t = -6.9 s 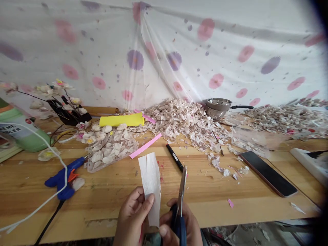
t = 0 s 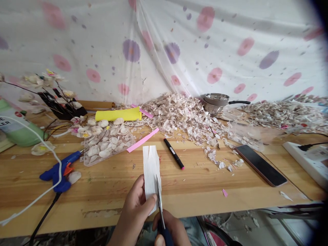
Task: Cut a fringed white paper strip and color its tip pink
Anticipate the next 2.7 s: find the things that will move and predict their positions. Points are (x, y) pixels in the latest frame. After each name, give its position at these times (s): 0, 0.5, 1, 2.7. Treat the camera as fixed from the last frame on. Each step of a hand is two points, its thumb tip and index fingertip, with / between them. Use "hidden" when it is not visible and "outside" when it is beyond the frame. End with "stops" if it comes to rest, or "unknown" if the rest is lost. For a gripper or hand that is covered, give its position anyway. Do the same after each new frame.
white paper strip: (152, 178) (150, 178) (151, 183) (142, 183)
left hand: (160, 191)/(156, 174) (151, 177)/(152, 170) (152, 179)/(153, 175) (143, 181)/(142, 174)

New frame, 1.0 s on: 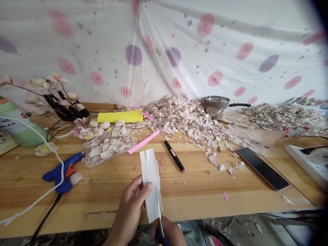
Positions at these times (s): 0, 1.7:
white paper strip: (152, 184) (143, 185)
left hand: (152, 181)/(154, 177) (144, 182)/(143, 176)

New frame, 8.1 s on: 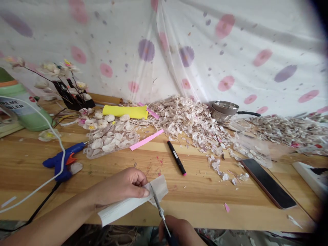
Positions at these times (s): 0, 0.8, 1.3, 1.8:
white paper strip: (133, 202) (124, 201) (123, 209) (128, 205)
blue-handled scissors: (162, 217) (161, 215) (161, 218) (174, 207)
left hand: (150, 193)/(146, 195) (148, 192)/(142, 195) (150, 197)/(142, 201) (151, 182)/(145, 189)
right hand: outside (154, 241)/(156, 243) (148, 242)/(153, 242) (166, 223)/(162, 224)

